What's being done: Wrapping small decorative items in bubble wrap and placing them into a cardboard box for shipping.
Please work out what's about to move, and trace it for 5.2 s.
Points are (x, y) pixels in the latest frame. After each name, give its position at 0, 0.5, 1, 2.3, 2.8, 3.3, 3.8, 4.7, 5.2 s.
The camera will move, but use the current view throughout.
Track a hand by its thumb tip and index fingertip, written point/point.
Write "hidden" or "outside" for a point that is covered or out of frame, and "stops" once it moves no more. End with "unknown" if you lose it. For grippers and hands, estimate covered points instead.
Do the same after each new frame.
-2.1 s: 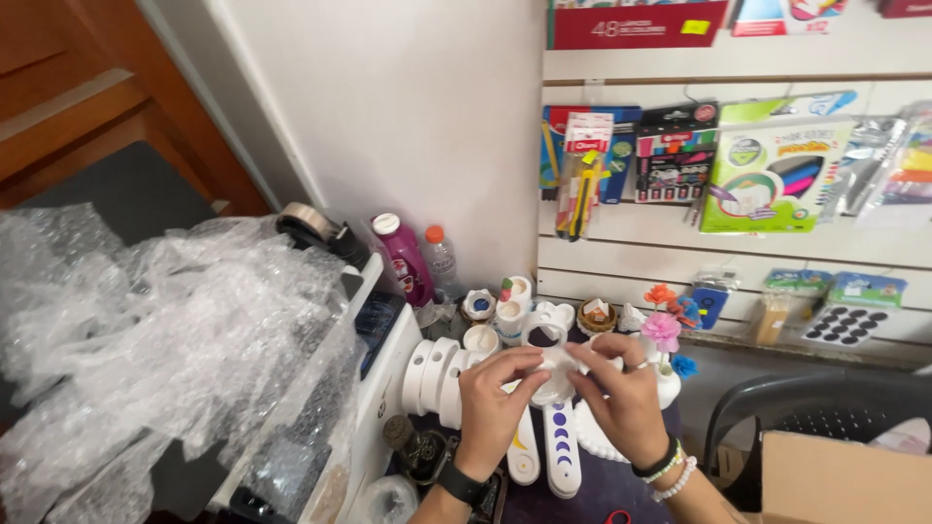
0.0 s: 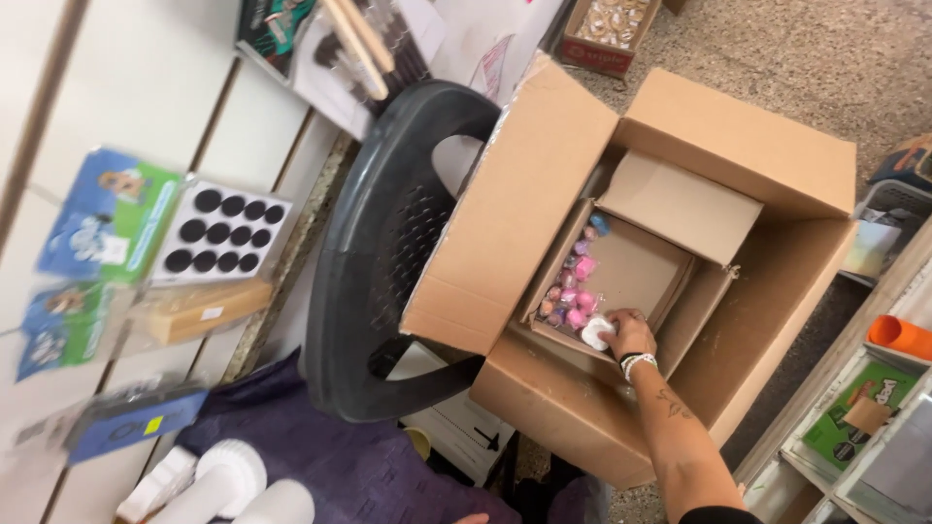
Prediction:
small white wrapped ornament: (596, 333) (575, 373) hidden hidden hidden hidden hidden hidden hidden
right hand: (598, 332)/(607, 319) (547, 351)/(549, 320) outside unknown

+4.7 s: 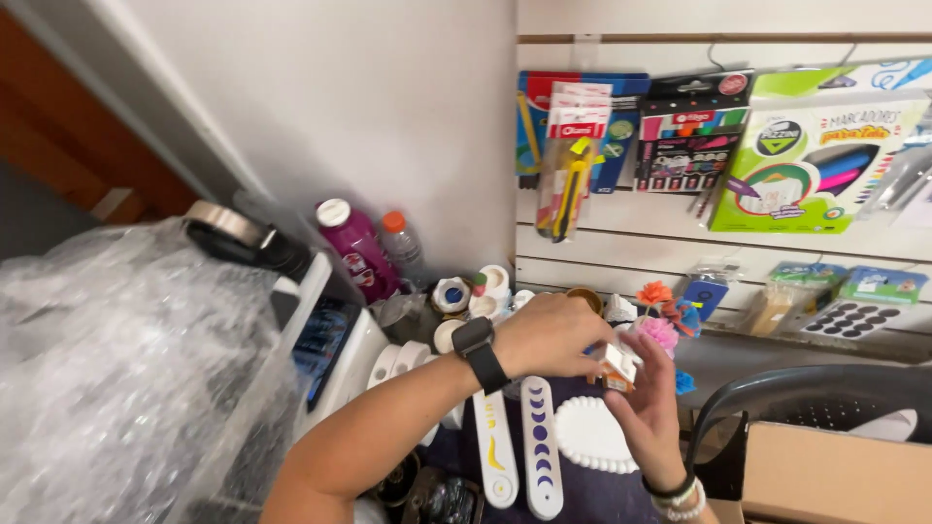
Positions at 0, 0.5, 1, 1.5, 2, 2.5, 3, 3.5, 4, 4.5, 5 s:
small orange and white house figurine: (620, 365) (660, 460) (669, 386) (701, 372) (768, 382) (662, 401) (601, 418) (603, 462) stops
clear plastic wrap strip: hidden (525, 375) (543, 306) (603, 314) (635, 330) (559, 331) (540, 334) (562, 318) (575, 311) (577, 321) (592, 312)
left hand: (601, 372)/(583, 361) (507, 362)/(513, 374) (557, 302)/(562, 307) (585, 279)/(596, 265) (539, 301)/(537, 301) (561, 316)/(529, 278) (547, 324)/(536, 297) (575, 349)/(566, 320) (562, 321)/(541, 314) (601, 334)/(581, 301) (563, 294)/(563, 295)
right hand: (610, 392)/(640, 334) (637, 461)/(650, 446) (624, 380)/(633, 372) (635, 349)/(663, 331) (699, 347)/(730, 336) (634, 391)/(639, 371) (598, 420)/(595, 402) (590, 396)/(608, 366) (632, 316)/(638, 313) (600, 322)/(597, 317) (674, 276)/(634, 296)

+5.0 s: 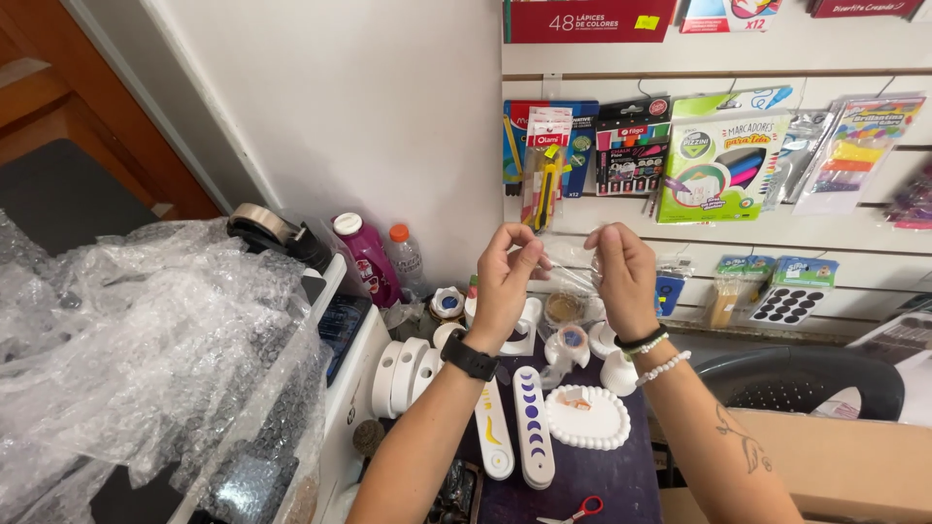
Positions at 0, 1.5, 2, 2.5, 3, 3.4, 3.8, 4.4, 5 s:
clear plastic wrap strip: (565, 288) (545, 304) (562, 307) (556, 319) (575, 315) (592, 330) (551, 316) (551, 310) (569, 345)
left hand: (536, 240)/(536, 243) (523, 269)/(533, 284) (554, 320)/(552, 298) (538, 260)/(552, 278) (565, 317)/(555, 284) (586, 377)/(581, 363) (536, 295)/(533, 303) (545, 284)/(536, 296) (542, 319)/(552, 325)
right hand: (615, 226)/(589, 246) (609, 282)/(570, 303) (586, 258)/(575, 261) (582, 257)/(567, 282) (619, 237)/(599, 268) (662, 219)/(642, 244) (555, 321)/(569, 319) (571, 314)/(561, 329) (607, 300)/(593, 330)

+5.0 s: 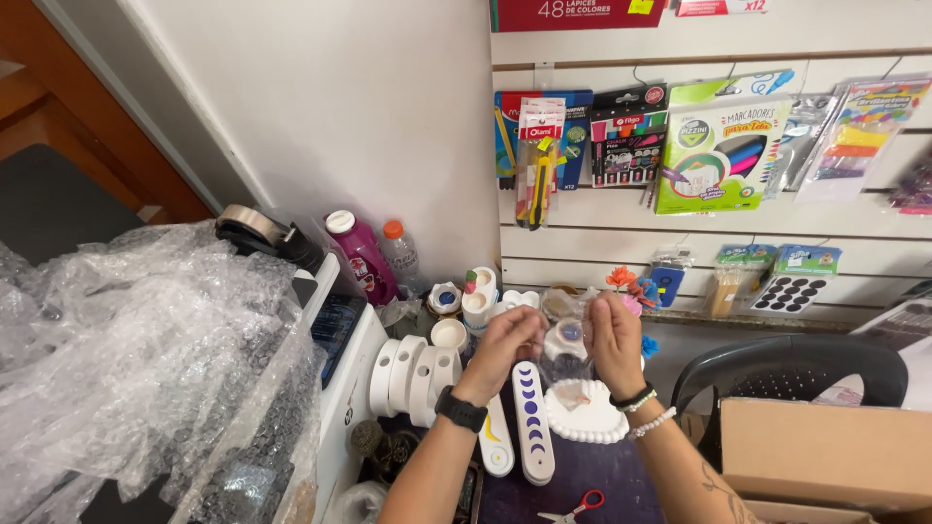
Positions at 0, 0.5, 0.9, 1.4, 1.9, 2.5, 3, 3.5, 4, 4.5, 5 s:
small orange and white house figurine: (572, 394) (572, 394) (572, 394) (572, 394) (582, 391) (569, 329) (523, 282) (527, 286) (534, 284) (525, 287) (515, 273)
clear plastic wrap strip: (565, 342) (568, 336) (567, 340) (557, 351) (515, 335) (499, 301) (514, 301) (520, 304) (538, 320) (529, 335) (510, 316)
left hand: (537, 316)/(547, 322) (552, 326)/(546, 285) (551, 350)/(549, 309) (536, 312)/(532, 303) (492, 291)/(509, 283) (483, 281)/(500, 260) (499, 254)/(528, 240) (522, 262)/(532, 243) (550, 306)/(552, 273) (533, 303)/(546, 291) (518, 293)/(532, 289)
right hand: (603, 295)/(589, 327) (546, 409)/(545, 408) (590, 301)/(579, 300) (588, 308)/(576, 289) (576, 393)/(577, 364) (585, 331)/(588, 302) (540, 281)/(545, 261) (534, 283)/(532, 254) (548, 275)/(543, 276) (539, 270)/(533, 272) (562, 266)/(558, 249)

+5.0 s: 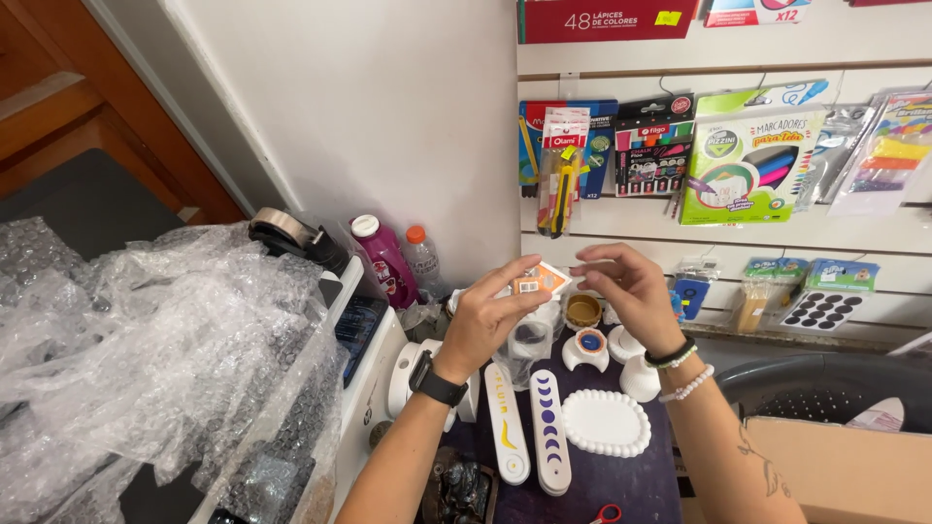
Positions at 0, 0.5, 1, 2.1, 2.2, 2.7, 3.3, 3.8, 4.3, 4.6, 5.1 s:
small orange and white house figurine: (539, 281) (542, 274) (557, 269) (599, 222) (604, 222) (577, 282) (571, 294) (557, 290) (574, 297) (573, 297) (587, 287)
clear plastic wrap strip: (533, 323) (535, 321) (537, 320) (571, 293) (574, 293) (558, 302) (564, 327) (535, 323) (554, 326) (550, 324) (571, 329)
left hand: (541, 300)/(555, 297) (538, 294)/(553, 288) (556, 288)/(570, 285) (583, 333)/(574, 321) (583, 343)/(575, 333) (549, 255)/(553, 223) (576, 313)/(570, 273) (560, 308)/(549, 273) (543, 282)/(573, 269) (539, 276)/(548, 273) (566, 333)/(554, 306)
right hand: (586, 275)/(581, 258) (587, 269)/(585, 262) (617, 254)/(623, 247) (603, 241)/(617, 204) (608, 243)/(622, 208) (594, 279)/(583, 277) (595, 280)/(593, 265) (615, 287)/(621, 243) (582, 306)/(575, 272) (581, 307)/(575, 275) (593, 296)/(590, 266)

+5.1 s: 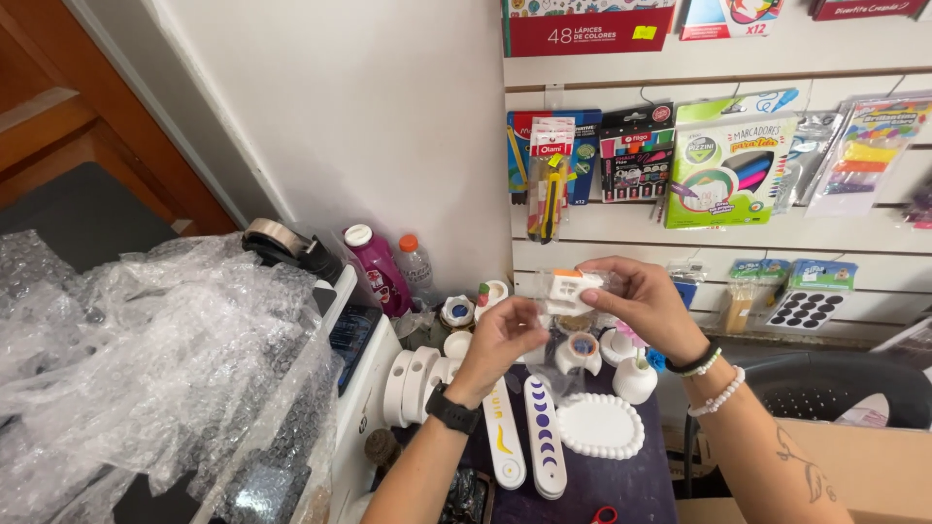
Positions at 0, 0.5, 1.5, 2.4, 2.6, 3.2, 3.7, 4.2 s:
small orange and white house figurine: (572, 290) (604, 262) (553, 326) (531, 312) (545, 323) (553, 317) stops
clear plastic wrap strip: (559, 332) (580, 314) (545, 283) (508, 261) (539, 273) (547, 302) (536, 294) (535, 279)
left hand: (554, 335)/(542, 310) (583, 400)/(576, 394) (557, 338)/(519, 283) (529, 310)/(518, 292) (548, 320)/(540, 300) (544, 311)/(542, 300) (550, 312)/(541, 310) (564, 329)/(550, 322)
right hand: (579, 299)/(576, 271) (609, 273)/(616, 246) (561, 331)/(570, 308) (611, 293)/(607, 304) (559, 316)/(567, 316) (562, 317)/(575, 290) (552, 334)/(564, 312) (560, 321)/(556, 299)

